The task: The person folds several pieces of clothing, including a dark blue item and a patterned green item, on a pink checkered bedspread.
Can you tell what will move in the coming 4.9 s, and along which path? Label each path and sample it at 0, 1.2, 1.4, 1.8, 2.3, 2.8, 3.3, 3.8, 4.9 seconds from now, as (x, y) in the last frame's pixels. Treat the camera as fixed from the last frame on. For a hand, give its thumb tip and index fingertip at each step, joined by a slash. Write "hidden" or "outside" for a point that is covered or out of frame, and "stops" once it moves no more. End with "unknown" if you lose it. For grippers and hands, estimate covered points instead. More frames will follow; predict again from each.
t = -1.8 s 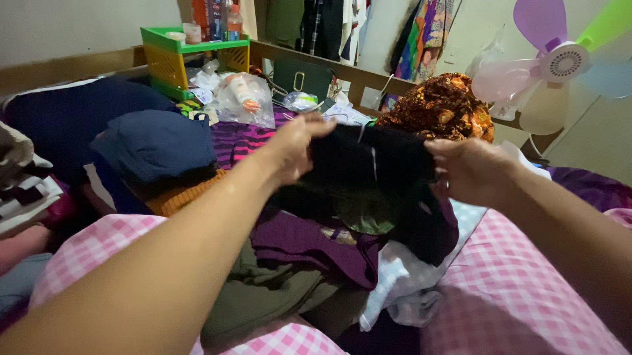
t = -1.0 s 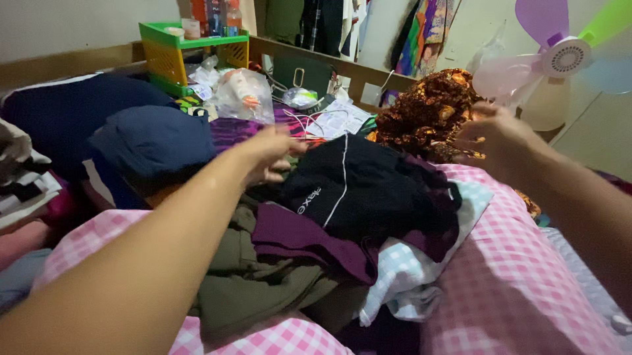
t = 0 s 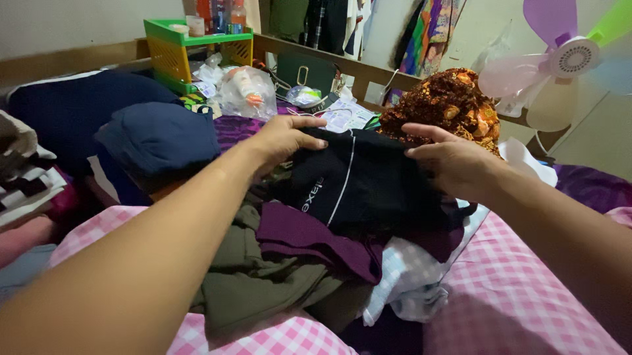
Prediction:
black top with white stripe and lettering: (367, 181) (365, 165) (368, 151) (400, 134) (379, 199) (375, 202) (362, 192) (380, 202) (374, 154)
left hand: (321, 147)/(328, 126) (327, 125)/(321, 109) (330, 94)/(329, 93) (339, 39)/(359, 38) (326, 159)/(327, 167) (327, 168)/(324, 180) (325, 165)/(335, 184) (339, 164)/(333, 184) (324, 118)/(335, 122)
right hand: (410, 152)/(401, 128) (413, 144)/(410, 139) (422, 115)/(419, 119) (482, 77)/(464, 79) (446, 127)/(431, 121) (390, 168)/(380, 164) (360, 205)/(376, 201) (408, 136)/(409, 144) (443, 168)/(423, 135)

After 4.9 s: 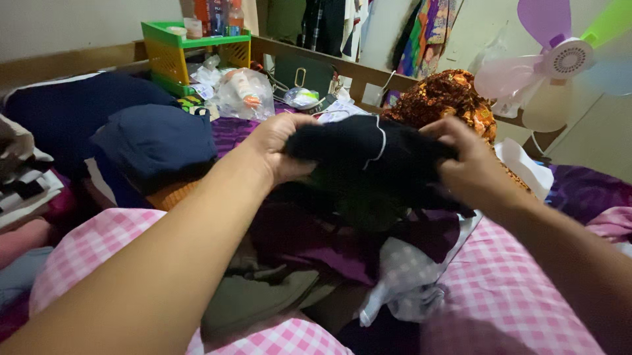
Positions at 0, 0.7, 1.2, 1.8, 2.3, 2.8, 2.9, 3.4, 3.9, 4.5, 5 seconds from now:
black top with white stripe and lettering: (373, 156) (383, 173) (372, 164) (378, 176) (360, 175) (365, 180) (366, 180) (381, 171) (388, 177) (396, 188) (394, 183)
left hand: (323, 120)/(334, 124) (319, 151)/(302, 143) (295, 129)/(299, 133) (312, 170)/(299, 172) (299, 143)/(287, 144) (301, 139)/(299, 143) (306, 148)/(306, 141) (313, 147)/(325, 131) (339, 160)/(344, 141) (355, 210)/(343, 179) (356, 154)/(358, 171)
right hand: (442, 170)/(422, 138) (452, 135)/(472, 126) (452, 134)/(436, 129) (450, 180)/(442, 177) (402, 144)/(400, 157) (419, 151)/(409, 166) (411, 150)/(411, 177) (438, 138)/(420, 146) (452, 143)/(431, 131) (430, 215)/(418, 183) (421, 152)/(406, 161)

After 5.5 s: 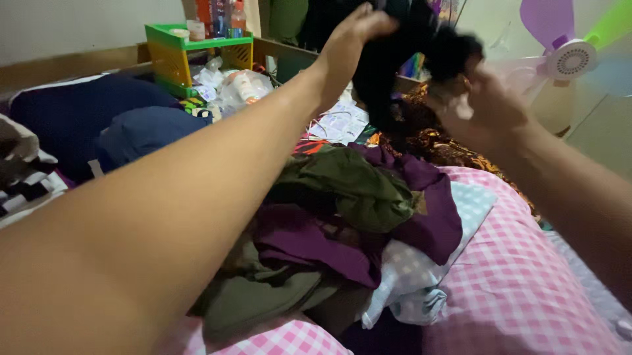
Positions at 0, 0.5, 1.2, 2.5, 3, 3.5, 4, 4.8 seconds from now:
black top with white stripe and lettering: (400, 47) (367, 177) (407, 206) (371, 197) (373, 194) (359, 188) (375, 163) (384, 150)
left hand: (382, 31)/(387, 30) (325, 210)/(319, 192) (344, 188)/(361, 208) (304, 181)/(306, 183) (305, 180)/(304, 171) (298, 156)/(305, 158) (313, 121)/(327, 134) (287, 119)/(361, 128)
right hand: (465, 51)/(453, 53) (439, 201)/(434, 187) (460, 174)/(440, 168) (427, 141)/(418, 133) (417, 161)/(410, 147) (330, 193)/(341, 161) (377, 148)/(364, 156) (428, 99)/(407, 105)

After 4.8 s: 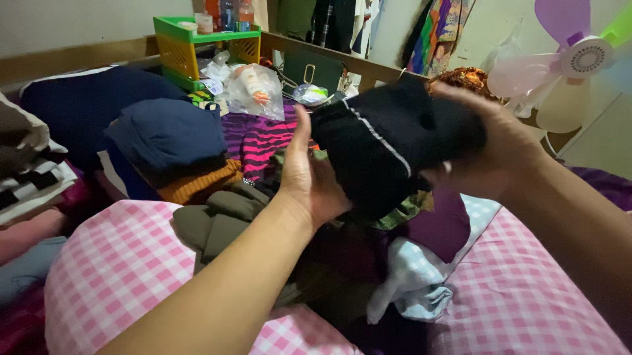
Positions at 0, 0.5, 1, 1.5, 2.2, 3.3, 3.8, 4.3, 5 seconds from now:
black top with white stripe and lettering: (393, 143) (398, 159) (371, 158) (274, 117) (170, 110) (161, 139) (174, 136) (162, 135) (162, 135)
left hand: (296, 109)/(370, 120) (360, 120)/(390, 133) (327, 120)/(355, 138) (238, 94)/(254, 114) (141, 101)/(81, 89) (159, 111)/(141, 103) (163, 98)/(136, 93) (221, 94)/(192, 77) (229, 116)/(194, 75)
right hand: (439, 91)/(418, 97) (434, 116)/(415, 133) (399, 125)/(392, 137) (303, 85)/(310, 103) (199, 95)/(210, 76) (158, 112)/(149, 102) (168, 102)/(155, 89) (253, 107)/(258, 106) (237, 131)/(241, 132)

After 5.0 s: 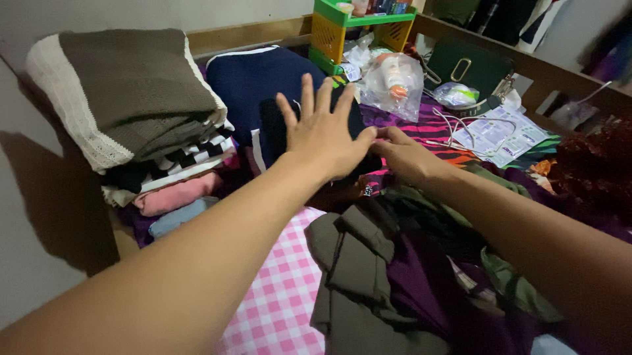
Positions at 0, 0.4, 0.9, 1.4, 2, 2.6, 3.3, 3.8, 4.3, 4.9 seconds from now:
shiny patterned green garment: (474, 227) (474, 227) (490, 238) (479, 229) (438, 187) (451, 198) (484, 232) (490, 239) (458, 259) (560, 280)
left hand: (373, 134)/(347, 84) (399, 156)/(383, 107) (458, 198)/(457, 163) (493, 184)/(501, 206) (488, 224)/(492, 237) (450, 205)/(413, 158) (493, 170)/(513, 195) (481, 180)/(493, 193) (476, 149)/(550, 213) (532, 179)/(511, 136)
right hand: (371, 142)/(371, 140) (401, 156)/(402, 153) (470, 196)/(485, 164) (496, 242)/(491, 225) (492, 299)/(467, 276) (486, 234)/(500, 182) (541, 227)/(511, 225) (564, 256)/(528, 226) (555, 231)/(522, 199) outside

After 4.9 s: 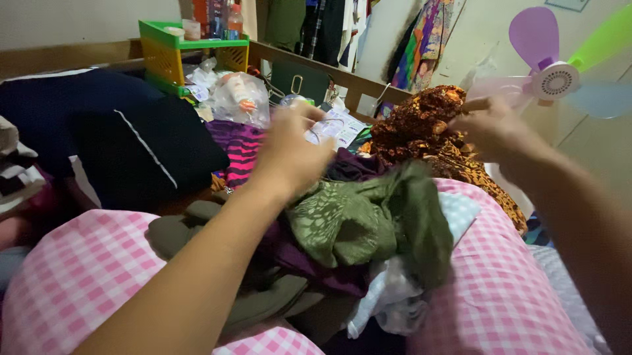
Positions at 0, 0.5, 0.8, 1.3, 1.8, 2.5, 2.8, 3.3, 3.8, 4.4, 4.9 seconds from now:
shiny patterned green garment: (370, 217) (376, 196) (377, 147) (381, 215) (392, 212) (370, 216) (396, 218) (386, 223) (395, 216) (387, 221) (379, 205)
left hand: (335, 149)/(319, 122) (366, 148)/(380, 154) (315, 60)/(344, 67) (316, 163)/(308, 147) (354, 199)/(356, 179) (299, 154)/(298, 144) (341, 208)/(350, 197) (352, 204)/(364, 211) (352, 175)/(361, 178) (331, 181)/(314, 168) (295, 149)/(292, 150)
right hand: (454, 124)/(464, 114) (377, 224)/(360, 208) (432, 108)/(406, 112) (423, 168)/(419, 160) (366, 239)/(366, 233) (383, 185)/(381, 187) (441, 167)/(435, 170) (389, 217)/(382, 186) (404, 134)/(388, 151) (411, 159)/(403, 150) (424, 160)/(422, 154)

